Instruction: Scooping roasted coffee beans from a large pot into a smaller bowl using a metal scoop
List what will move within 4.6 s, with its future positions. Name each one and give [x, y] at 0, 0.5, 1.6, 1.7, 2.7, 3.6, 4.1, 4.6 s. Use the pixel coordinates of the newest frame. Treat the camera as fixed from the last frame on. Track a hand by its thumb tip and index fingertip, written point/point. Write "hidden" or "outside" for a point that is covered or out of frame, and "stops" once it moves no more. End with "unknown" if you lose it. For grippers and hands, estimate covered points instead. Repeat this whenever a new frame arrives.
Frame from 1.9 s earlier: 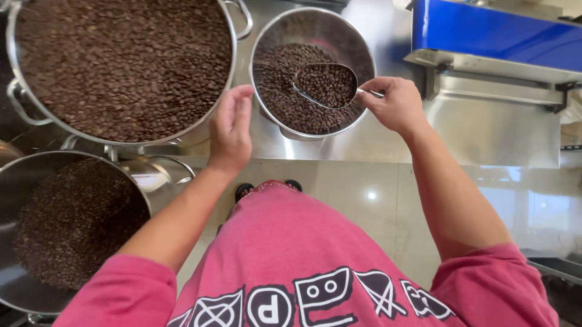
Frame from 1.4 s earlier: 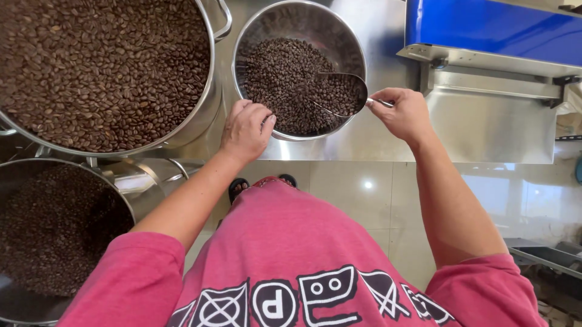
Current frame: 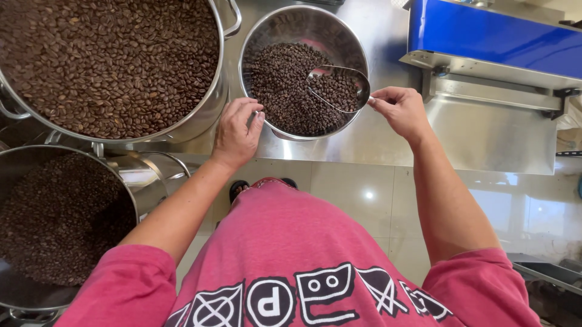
metal scoop: [340, 89] [341, 89] [337, 89] [327, 92] [46, 204] [317, 64] [313, 57] [331, 75]
small steel bowl of coffee beans: [304, 73] [304, 73] [304, 73] [304, 73] [304, 73] [306, 72] [317, 63] [312, 65]
left hand: [261, 113]/[262, 108] [258, 112]/[260, 109] [256, 118]/[258, 115] [252, 126]/[255, 122] [195, 188]/[197, 186] [259, 113]/[242, 100] [260, 85]/[242, 57] [257, 86]/[243, 56]
right hand: [372, 103]/[371, 98] [374, 102]/[373, 97] [370, 101]/[370, 95] [361, 101]/[361, 95] [92, 191]/[81, 187] [345, 72]/[345, 65] [335, 68]/[335, 62] [350, 89]/[352, 85]

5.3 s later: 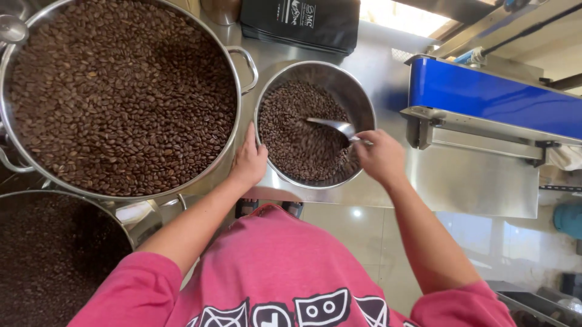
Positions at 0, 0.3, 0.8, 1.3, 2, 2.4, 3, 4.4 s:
metal scoop: [335, 128] [328, 103] [346, 118] [328, 108] [330, 148] [331, 113] [326, 136] [355, 93]
left hand: [264, 144]/[252, 122] [269, 158]/[252, 136] [271, 156]/[251, 133] [261, 143]/[247, 123] [270, 156]/[252, 139] [261, 135]/[252, 117] [275, 159]/[254, 139] [266, 151]/[253, 135]
right hand: [356, 140]/[358, 135] [349, 120]/[351, 117] [362, 132]/[365, 132] [346, 120]/[347, 118] [351, 157]/[351, 151] [349, 124]/[349, 122] [346, 146]/[345, 140] [373, 109]/[376, 108]

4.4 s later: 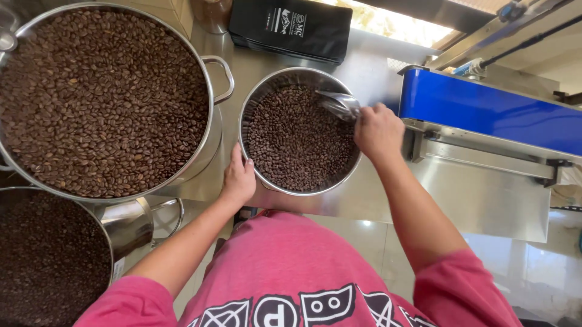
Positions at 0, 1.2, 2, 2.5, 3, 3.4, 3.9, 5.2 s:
metal scoop: [339, 105] [310, 110] [324, 128] [313, 139] [309, 146] [306, 117] [311, 140] [311, 146]
left hand: [249, 160]/[238, 143] [244, 147]/[235, 130] [247, 155]/[233, 136] [251, 158]/[236, 139] [248, 158]/[233, 135] [240, 144]/[233, 123] [262, 174]/[240, 152] [242, 156]/[225, 133]
right hand: [357, 122]/[360, 120] [327, 122]/[326, 118] [348, 142]/[347, 137] [339, 147]/[338, 141] [334, 155]/[333, 151] [323, 127]/[323, 124] [330, 155]/[331, 152] [336, 155]/[337, 150]

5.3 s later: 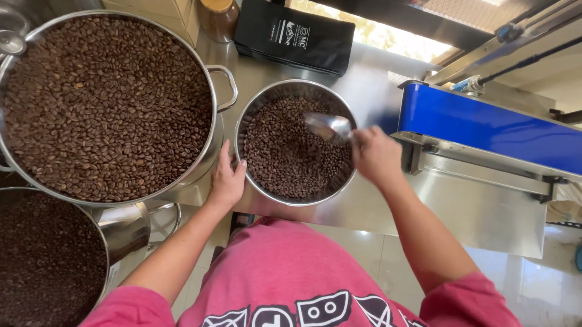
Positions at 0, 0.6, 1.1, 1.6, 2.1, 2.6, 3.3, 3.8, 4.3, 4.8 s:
metal scoop: [329, 127] [318, 161] [339, 123] [316, 168] [336, 117] [316, 163] [334, 121] [322, 115] [318, 160] [341, 123]
left hand: [243, 162]/[227, 140] [253, 177]/[233, 148] [249, 173]/[233, 146] [250, 181]/[232, 156] [242, 151]/[238, 127] [257, 181]/[241, 164] [253, 169]/[239, 145] [258, 179]/[240, 153] [257, 176]/[239, 152] [255, 155]/[235, 145]
right hand: [352, 144]/[353, 140] [339, 166]/[341, 166] [355, 144]/[358, 141] [339, 177]/[341, 173] [354, 129]/[356, 125] [341, 172]/[340, 165] [350, 141]/[350, 138] [343, 128]/[342, 126] [341, 169]/[338, 161] [358, 146]/[359, 143]

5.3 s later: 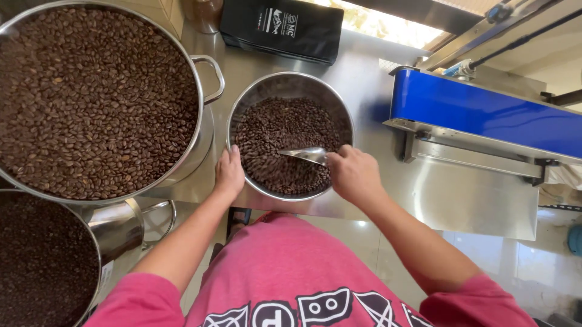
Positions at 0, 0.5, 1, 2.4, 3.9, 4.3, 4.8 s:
metal scoop: [307, 155] [332, 113] [306, 157] [296, 149] [303, 134] [311, 140] [333, 120]
left hand: [235, 146]/[234, 151] [237, 142]/[231, 147] [231, 144]/[235, 147] [238, 154]/[234, 156] [226, 132]/[232, 130] [238, 166]/[238, 163] [240, 131]/[234, 132]
right hand: [331, 162]/[330, 162] [348, 133]/[350, 132] [331, 163]/[329, 162] [319, 159]/[318, 155] [322, 147]/[321, 144] [330, 156]/[330, 152] [348, 138]/[348, 134]

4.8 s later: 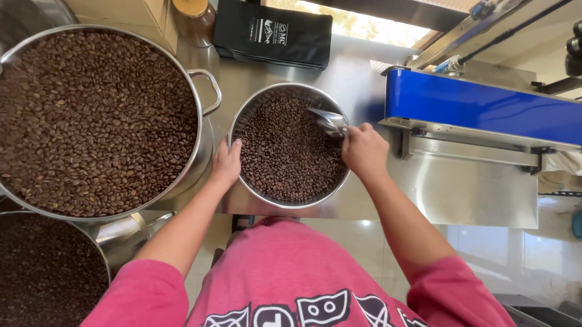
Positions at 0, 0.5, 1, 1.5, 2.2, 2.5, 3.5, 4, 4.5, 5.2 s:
metal scoop: [329, 122] [311, 155] [323, 117] [304, 165] [304, 118] [298, 152] [293, 135] [295, 149] [296, 130] [294, 153]
small steel bowl of coffee beans: [289, 145] [285, 136] [283, 137] [282, 139] [279, 140] [280, 140] [281, 140] [278, 136] stops
left hand: [238, 139]/[232, 140] [236, 158]/[235, 160] [231, 141]/[228, 148] [230, 157]/[233, 163] [220, 143]/[223, 144] [225, 152]/[214, 132] [220, 154]/[220, 142] [229, 175]/[218, 164] [218, 144]/[223, 148] [232, 172]/[222, 166]
right hand: [345, 139]/[345, 135] [331, 163]/[332, 162] [339, 136]/[341, 132] [328, 172]/[327, 169] [323, 131]/[320, 129] [324, 161]/[324, 158] [313, 145]/[311, 143] [317, 158]/[318, 156] [316, 141]/[316, 141] [319, 160]/[319, 159]

